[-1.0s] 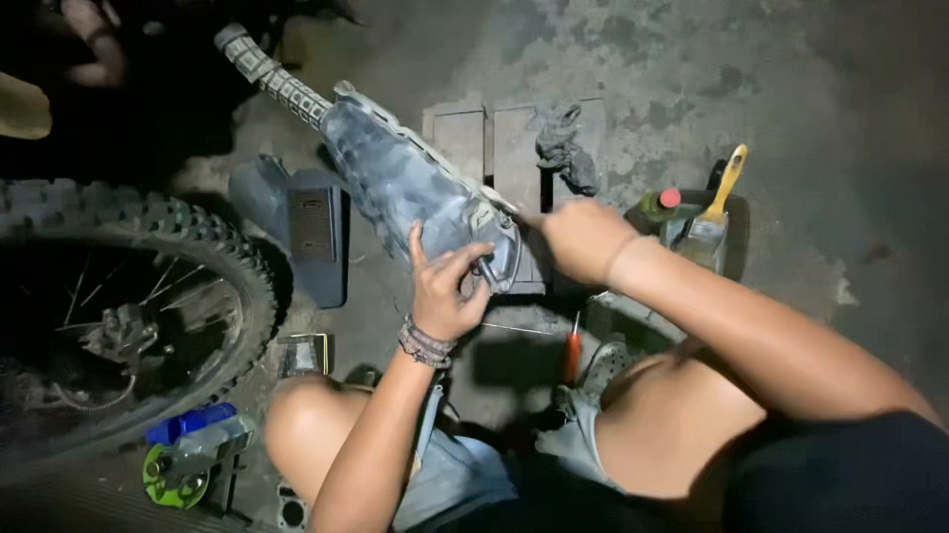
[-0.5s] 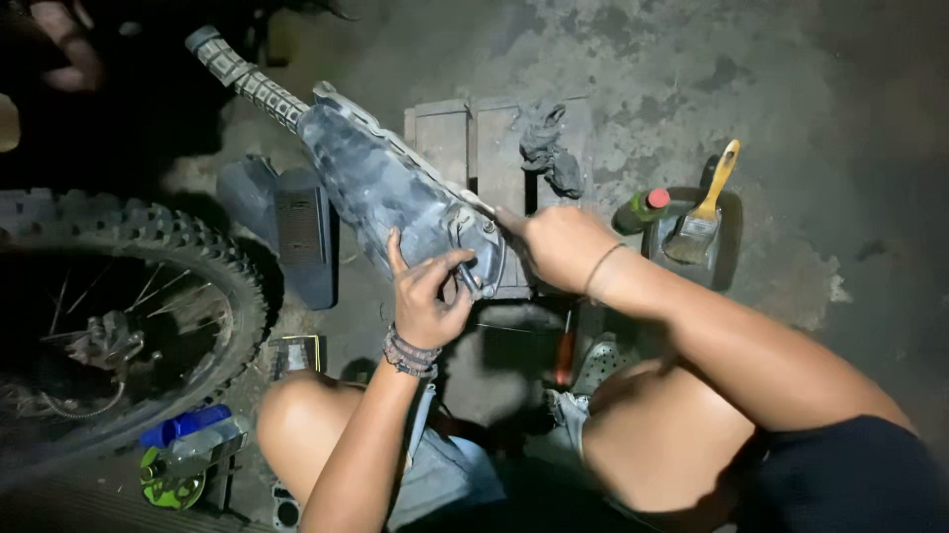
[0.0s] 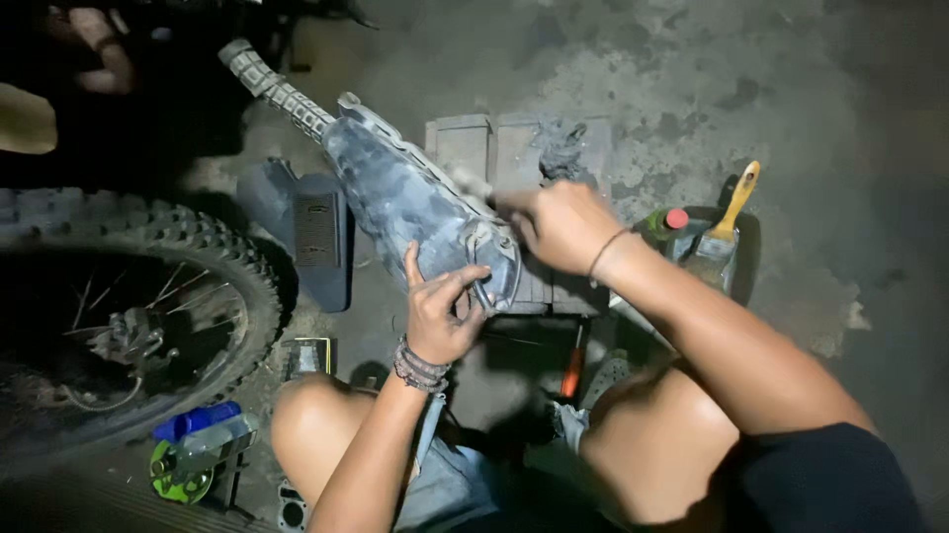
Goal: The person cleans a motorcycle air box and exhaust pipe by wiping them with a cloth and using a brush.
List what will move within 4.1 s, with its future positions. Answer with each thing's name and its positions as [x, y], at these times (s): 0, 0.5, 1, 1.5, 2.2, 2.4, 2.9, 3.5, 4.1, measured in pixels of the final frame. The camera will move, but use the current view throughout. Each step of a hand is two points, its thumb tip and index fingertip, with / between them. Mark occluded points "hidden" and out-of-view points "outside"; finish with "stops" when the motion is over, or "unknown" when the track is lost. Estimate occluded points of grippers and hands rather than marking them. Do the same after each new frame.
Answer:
gray plastic air box with ribbed hose: [403, 194] [402, 190] [397, 200] [386, 208] [387, 209] [380, 213] [384, 209] [378, 212] [387, 212]
white and purple toothbrush: [489, 194] [485, 204] [479, 219] [441, 228] [436, 207] [424, 184] [418, 198] [374, 141] [367, 106]
left hand: [481, 299]/[488, 275] [486, 296]/[490, 274] [487, 294]/[492, 274] [493, 300]/[494, 270] stops
right hand: [521, 219]/[504, 207] [524, 232]/[492, 207] [516, 249]/[492, 225] [486, 252]/[457, 236] [467, 220]/[498, 221] [468, 193]/[452, 189] [455, 187]/[474, 187] [421, 128]/[438, 120] [402, 85]/[423, 90]

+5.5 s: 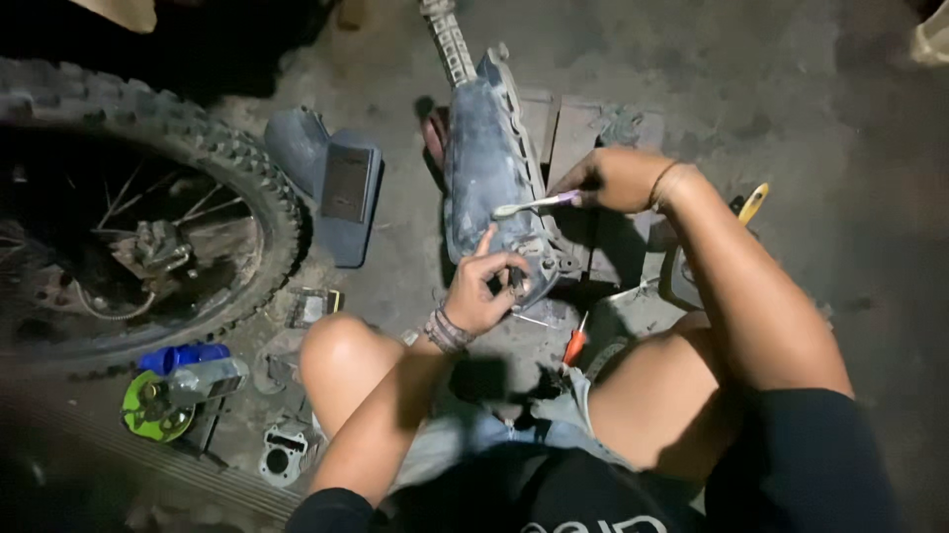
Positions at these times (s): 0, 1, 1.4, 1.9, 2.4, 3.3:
white and purple toothbrush: [543, 203] [549, 178] [551, 197] [554, 212] [532, 134] [522, 132]
right hand: [568, 202]/[555, 198] [566, 190]/[558, 176] [565, 207]/[555, 199] [564, 227]/[554, 208] [545, 160]/[534, 137] [537, 160]/[527, 140]

